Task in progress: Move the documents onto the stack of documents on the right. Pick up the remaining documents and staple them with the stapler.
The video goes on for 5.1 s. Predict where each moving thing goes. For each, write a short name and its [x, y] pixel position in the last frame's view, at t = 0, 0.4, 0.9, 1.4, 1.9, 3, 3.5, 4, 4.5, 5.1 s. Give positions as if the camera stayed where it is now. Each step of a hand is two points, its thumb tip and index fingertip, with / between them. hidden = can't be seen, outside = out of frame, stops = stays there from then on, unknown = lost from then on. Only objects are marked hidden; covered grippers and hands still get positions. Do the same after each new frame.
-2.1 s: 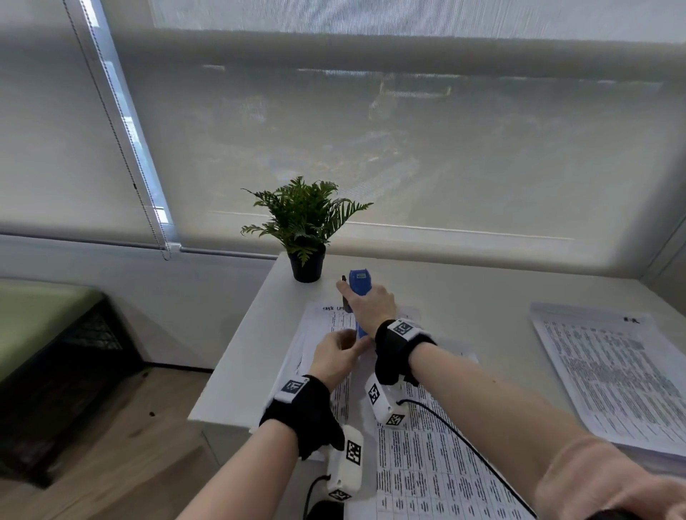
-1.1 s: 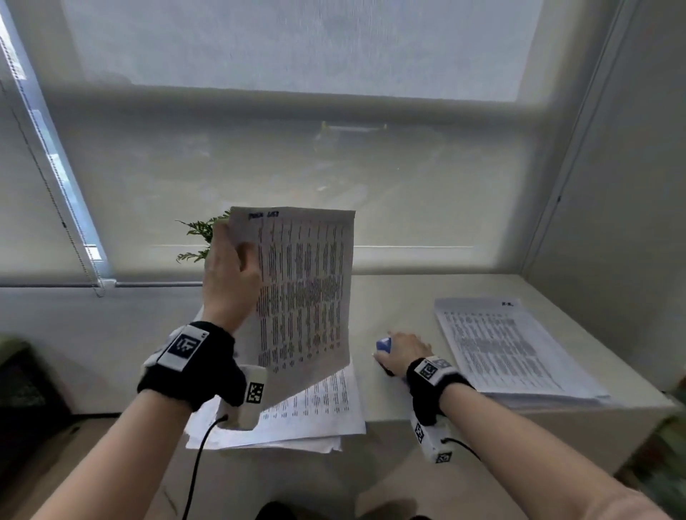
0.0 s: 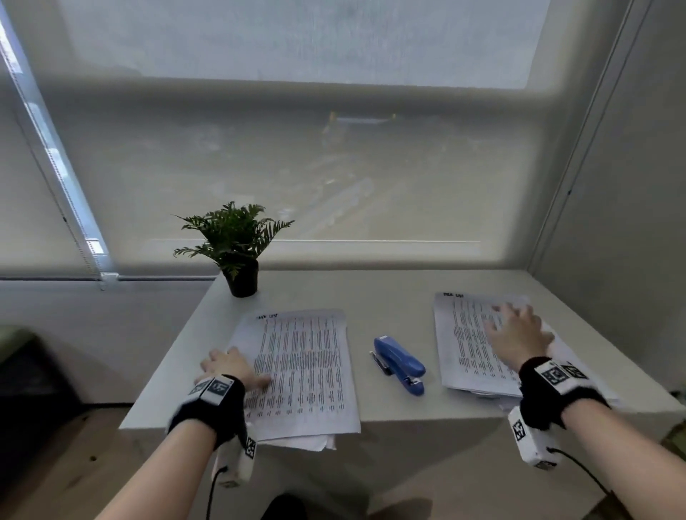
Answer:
blue stapler: [400, 363] [390, 353] [353, 347] [348, 352] [349, 351] [314, 348] [311, 347] stops
stack of printed documents: [297, 372] [297, 372] [303, 397] [317, 403] [329, 407] [325, 414] stops
left hand: [273, 376]/[229, 356] [295, 392]/[256, 370] [294, 363]/[288, 323] [296, 343]/[296, 327] [305, 338]/[298, 337] [295, 384]/[283, 342] stops
right hand: [490, 324]/[499, 309] [389, 361]/[398, 347] [344, 343]/[359, 336] [341, 352]/[353, 347] [342, 351]/[354, 342] [320, 352]/[325, 340] [318, 352]/[322, 340] [315, 356]/[323, 340] [314, 348]/[319, 336] [311, 353]/[320, 337]

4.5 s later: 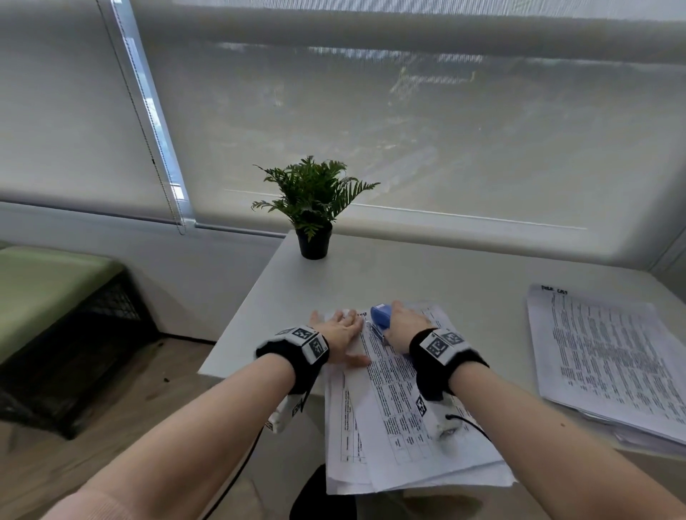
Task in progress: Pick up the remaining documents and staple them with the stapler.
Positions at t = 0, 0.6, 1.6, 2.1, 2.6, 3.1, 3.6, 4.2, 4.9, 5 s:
blue stapler: [383, 319] [383, 321] [380, 318] [378, 314] [369, 312] [366, 310] [369, 295] [389, 306] [406, 331] [405, 330]
stack of printed documents: [402, 399] [402, 399] [402, 399] [402, 399] [398, 390] [400, 390] [410, 390] [407, 383] stops
left hand: [372, 360]/[361, 314] [371, 362]/[360, 312] [371, 362]/[361, 314] [373, 360]/[359, 310] [372, 353]/[347, 307] [372, 354]/[352, 316] [375, 356]/[351, 335] [393, 318]/[390, 320] [388, 321]/[386, 321] [388, 321]/[384, 319]
right hand: [389, 325]/[394, 313] [386, 331]/[396, 315] [385, 326]/[392, 314] [385, 324]/[392, 311] [377, 322]/[382, 308] [374, 314]/[379, 305] [374, 300]/[380, 288] [393, 313]/[399, 302] [404, 328]/[413, 315] [403, 328]/[414, 317]

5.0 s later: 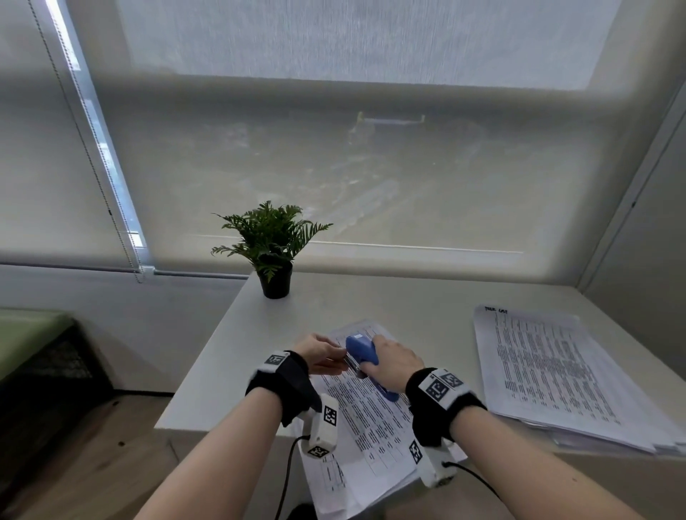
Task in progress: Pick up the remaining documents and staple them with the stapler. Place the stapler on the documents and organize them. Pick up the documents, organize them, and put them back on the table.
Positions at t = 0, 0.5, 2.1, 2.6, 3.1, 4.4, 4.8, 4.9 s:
blue stapler: [367, 360] [375, 362] hidden hidden [359, 360] [425, 350] [461, 357] [470, 359]
stack of printed documents: [372, 415] [372, 415] [372, 415] [372, 415] [372, 415] [372, 415] [374, 402] [371, 401]
left hand: [346, 353]/[342, 352] [315, 337]/[315, 341] outside unknown
right hand: [360, 359]/[370, 347] [378, 367]/[384, 353] outside unknown

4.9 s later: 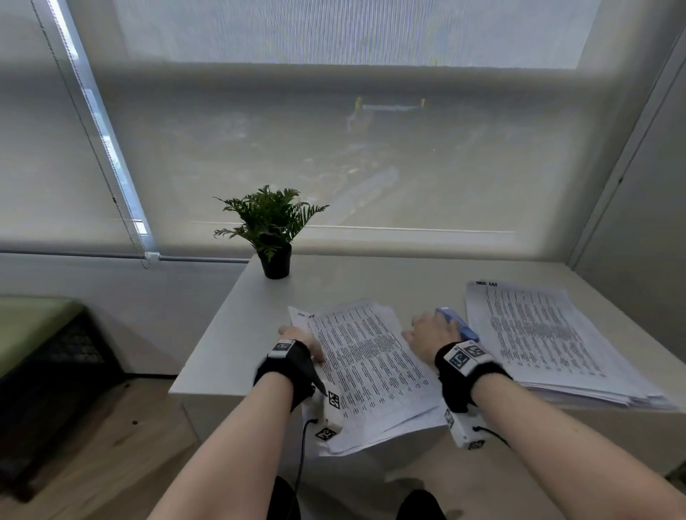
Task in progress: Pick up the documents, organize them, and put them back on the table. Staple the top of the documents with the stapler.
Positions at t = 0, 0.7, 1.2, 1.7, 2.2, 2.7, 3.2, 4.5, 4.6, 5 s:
blue stapler: [459, 327] hidden hidden hidden hidden hidden hidden [362, 269] [341, 274] [321, 286]
stack of printed documents: [368, 368] [351, 260] [341, 272] [340, 276] [342, 278] [346, 278] [353, 280] [380, 393] [377, 392] [378, 398]
left hand: [320, 361]/[286, 341] [296, 264]/[298, 251] [291, 241]/[281, 224] [287, 263]/[288, 261] [281, 200]/[278, 221] [311, 226]/[280, 208] [296, 231]/[300, 227] [318, 328]/[324, 325] stops
right hand: [408, 327]/[418, 322] [389, 284]/[384, 267] [374, 233]/[374, 234] [377, 249]/[369, 246] [386, 240]/[374, 204] [383, 242]/[374, 229] [399, 241]/[397, 233] [358, 266]/[366, 265] [336, 271]/[347, 270] [305, 273]/[320, 279]

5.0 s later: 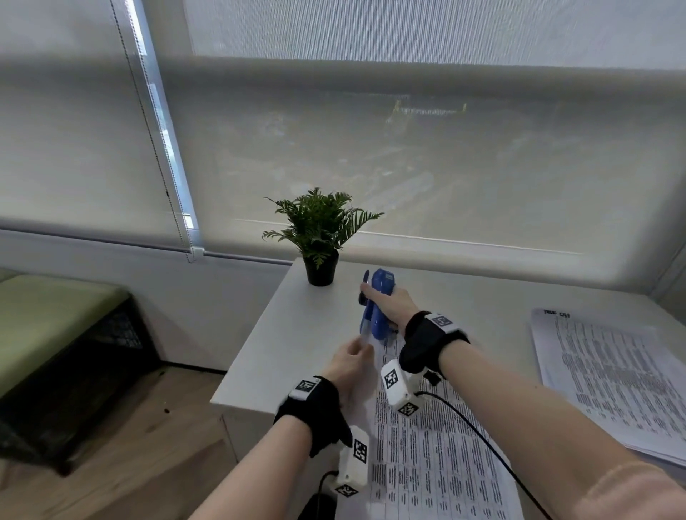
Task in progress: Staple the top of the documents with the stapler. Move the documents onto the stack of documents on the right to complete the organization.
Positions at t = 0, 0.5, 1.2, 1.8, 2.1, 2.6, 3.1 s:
blue stapler: [378, 303] [382, 302] [383, 297] [382, 297] [450, 283] [455, 352] hidden
stack of printed documents: [431, 434] [431, 436] [435, 436] [434, 436] [407, 415] [372, 345] [532, 349]
left hand: [367, 347]/[377, 347] [385, 342]/[388, 351] [398, 333]/[386, 334] [392, 336]/[380, 327] [358, 351]/[357, 331] [317, 288]/[315, 269] [470, 287]/[459, 286]
right hand: [358, 286]/[372, 293] [365, 268]/[373, 295] [365, 265]/[372, 289] [366, 265]/[371, 288] [428, 250]/[436, 271] [450, 356]/[461, 347] [603, 393]/[592, 367]

